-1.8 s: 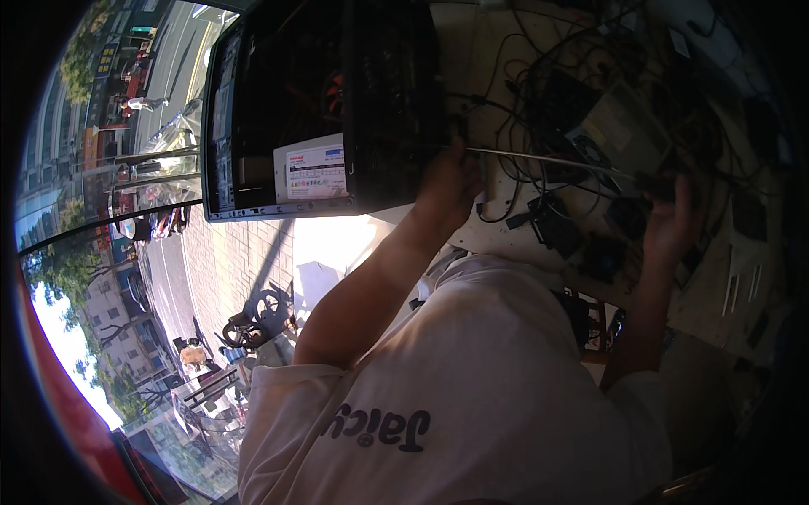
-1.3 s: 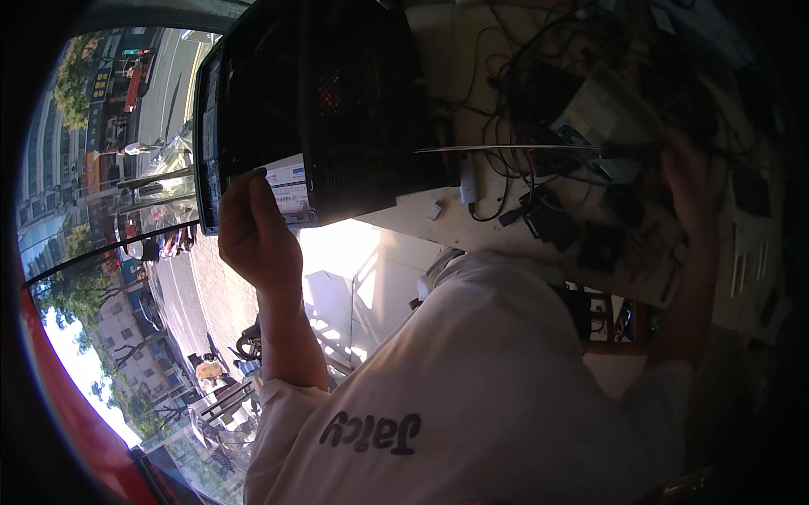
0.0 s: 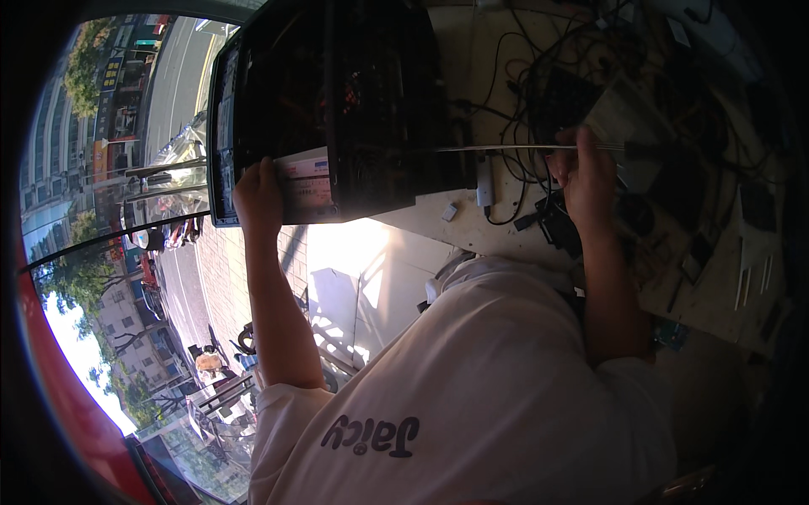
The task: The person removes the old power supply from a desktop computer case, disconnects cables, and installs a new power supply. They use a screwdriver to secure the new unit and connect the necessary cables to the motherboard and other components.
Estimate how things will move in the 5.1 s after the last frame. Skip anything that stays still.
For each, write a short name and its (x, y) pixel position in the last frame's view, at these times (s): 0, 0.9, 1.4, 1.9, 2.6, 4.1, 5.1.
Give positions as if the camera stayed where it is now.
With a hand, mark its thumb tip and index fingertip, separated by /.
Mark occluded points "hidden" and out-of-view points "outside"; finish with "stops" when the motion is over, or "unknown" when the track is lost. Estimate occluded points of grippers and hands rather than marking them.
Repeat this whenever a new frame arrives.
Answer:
long screwdriver with black handle: (554, 148) (565, 151) (524, 180) (471, 185) hidden hidden hidden
grey power supply with white label: (303, 181) (303, 181) (303, 181) (303, 181) (302, 177) (321, 177) (297, 165)
left hand: (264, 156)/(272, 169) (429, 164)/(427, 164) (436, 209)/(438, 204) (269, 202)/(275, 202) (320, 178)/(308, 180) (299, 230)/(289, 219) (308, 215)/(283, 210)
right hand: (579, 133)/(560, 133) (587, 149)/(575, 146) (531, 200)/(546, 204) (447, 172)/(466, 150) (348, 201)/(330, 165) (397, 147)/(404, 143) (335, 176)/(332, 130)

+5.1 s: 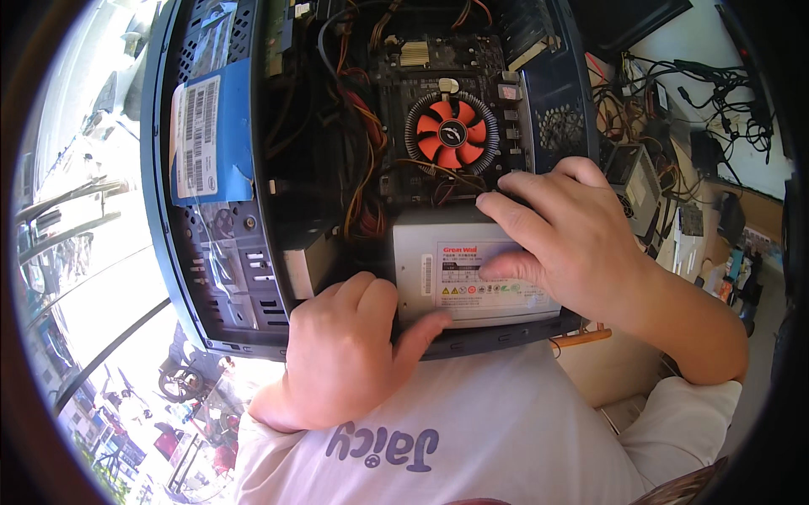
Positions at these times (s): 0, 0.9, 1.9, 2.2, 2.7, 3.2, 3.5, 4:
grey power supply with white label: (470, 268) (471, 242) (673, 335) (669, 305) (663, 277) (660, 279) (659, 279) (673, 293)
left hand: (440, 323)/(386, 323) (415, 196)/(373, 235) (287, 187)/(294, 191) (334, 186)/(326, 181) (378, 194)/(360, 187) (358, 202)/(357, 200) (362, 204)/(361, 206) (348, 205)/(344, 204)
right hand: (495, 269)/(504, 204) (504, 257)/(466, 163) (711, 396)/(761, 251) (707, 347)/(731, 220) (713, 317)/(721, 190) (708, 323)/(723, 197) (704, 324)/(719, 200) (697, 335)/(714, 209)

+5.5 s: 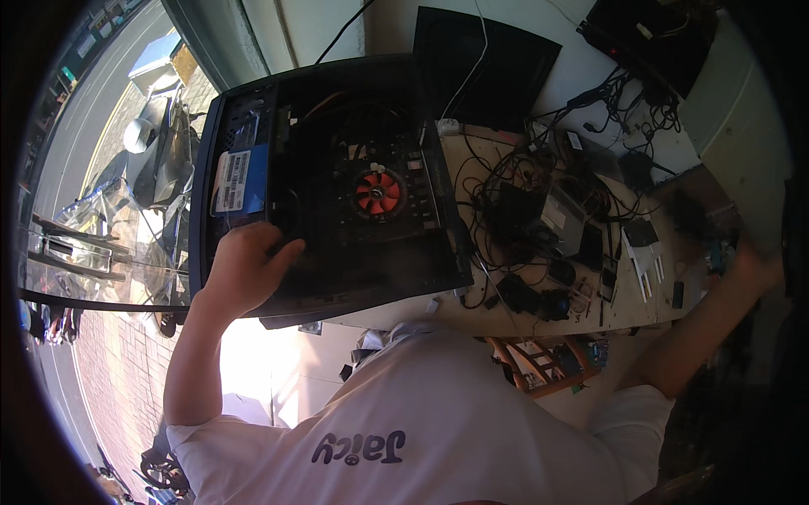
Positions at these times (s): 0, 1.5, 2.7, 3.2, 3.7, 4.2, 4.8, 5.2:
dark grey flat SATA cable: hidden (316, 174) (314, 256) (305, 262) (382, 186) (408, 179) (379, 170) (379, 170)
left hand: (296, 246)/(274, 259) (331, 261)/(325, 258) (168, 265)/(169, 258) (177, 268)/(173, 257) (188, 268)/(188, 261) (190, 265)/(191, 261) (189, 269)/(190, 264) (188, 272)/(189, 267)

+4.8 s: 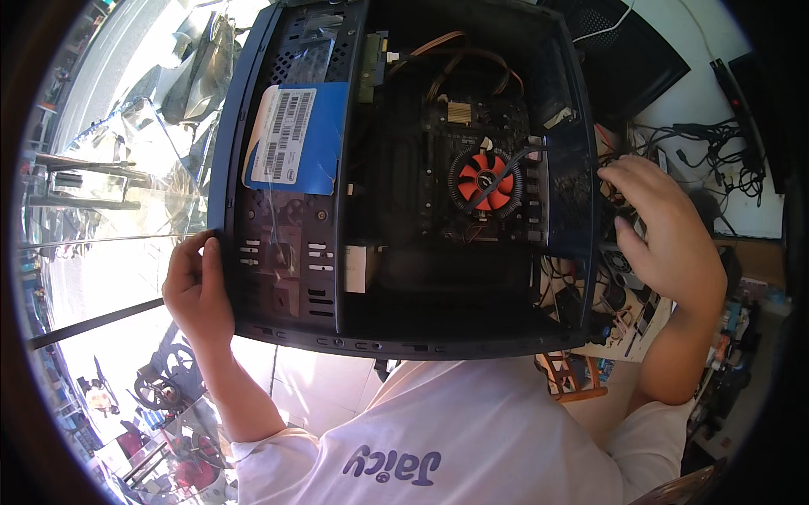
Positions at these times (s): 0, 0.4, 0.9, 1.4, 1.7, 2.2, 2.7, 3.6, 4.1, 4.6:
black SATA cable with metal clip: (423, 56) (423, 56) (424, 54) (439, 67) (437, 67) (424, 72) (436, 36) (426, 71) (424, 71) (422, 57)
black SATA cable: hidden hidden (465, 201) (465, 201) (465, 201) (465, 201) (465, 201) (465, 201) (465, 201) (464, 184)
left hand: (206, 241)/(208, 233) (205, 245)/(207, 235) (199, 262)/(201, 250) (188, 283)/(191, 272) (181, 293)/(182, 283) (177, 282)/(183, 282) (181, 288)/(178, 289) (177, 289)/(177, 292) (178, 282)/(177, 285) (183, 277)/(186, 268)
right hand: (602, 225)/(594, 201) (452, 79)/(451, 62) (453, 55)/(458, 40) (487, 115)/(482, 109) (483, 94)/(484, 89) (448, 74)/(445, 77) (510, 39)/(500, 53) (472, 92)/(465, 91) (467, 91)/(463, 88) (521, 106)/(507, 109)

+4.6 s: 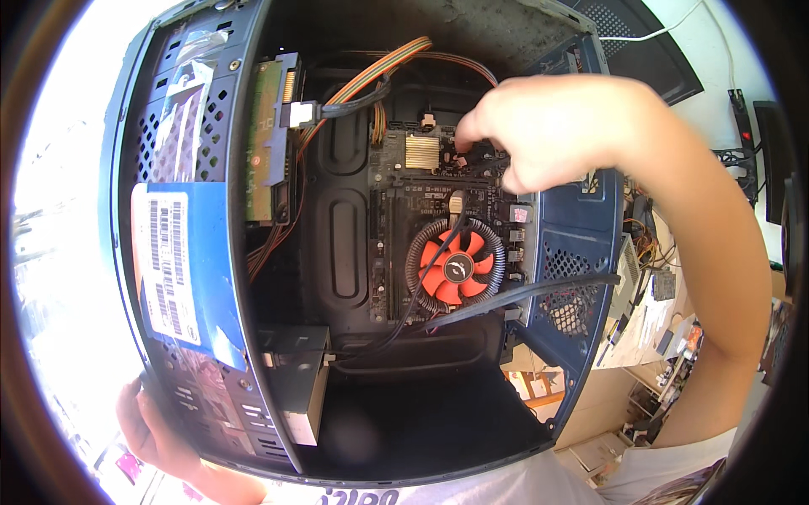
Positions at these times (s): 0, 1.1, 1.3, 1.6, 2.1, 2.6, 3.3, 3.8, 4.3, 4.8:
dark grey flat SATA cable: (525, 292) (525, 292) (525, 292) (525, 292) (571, 299) (375, 214) (461, 223) (444, 228) (366, 169) (337, 170)
black SATA cable: (427, 271) (418, 244) (402, 249) stops
left hand: (138, 393)/(137, 380) (140, 411)/(139, 394) (140, 412)/(139, 395) (140, 397)/(140, 382) (140, 385)/(137, 369) (144, 381)/(142, 367) (150, 394)/(150, 382) (152, 396)/(150, 382) (139, 402)/(141, 393) (130, 401)/(137, 397)
right hand: (511, 153)/(488, 150) (447, 118)/(445, 117) (439, 120)/(437, 115) (450, 116)/(444, 96) (644, 335)/(646, 299) (443, 170)/(448, 149) (457, 115)/(431, 130) (441, 108)/(415, 119) (404, 83)/(399, 80) (396, 92)/(405, 96)

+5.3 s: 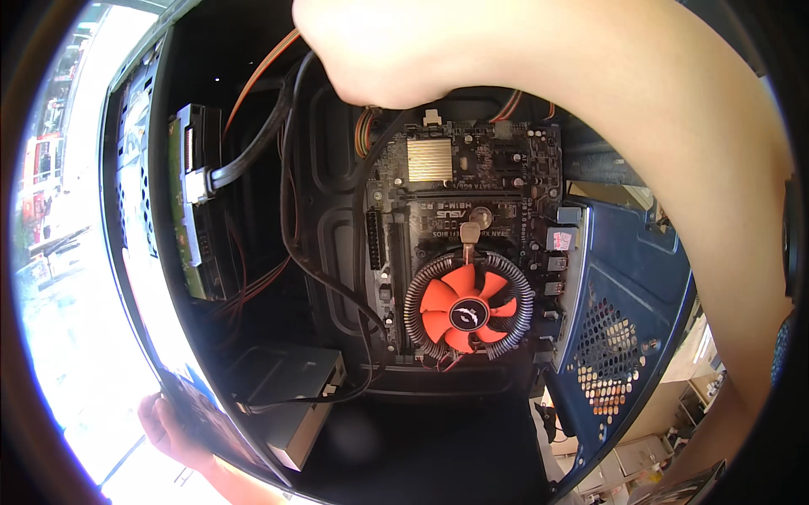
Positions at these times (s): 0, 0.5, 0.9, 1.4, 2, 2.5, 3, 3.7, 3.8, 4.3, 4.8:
dark grey flat SATA cable: (288, 202) (285, 222) (312, 213) (316, 225) (292, 218) hidden hidden hidden hidden hidden hidden
left hand: (154, 397)/(162, 394) (155, 399)/(158, 391) (158, 398)/(165, 390) (169, 404)/(172, 396) (149, 409)/(139, 391) outside (560, 443)/(574, 429) (488, 468)/(497, 462) (479, 467)/(487, 460) (510, 380)/(519, 393) (444, 419)/(457, 408)
right hand: (367, 72)/(375, 71) (366, 78)/(371, 73) (389, 81)/(395, 79) (415, 109)/(386, 95) unknown

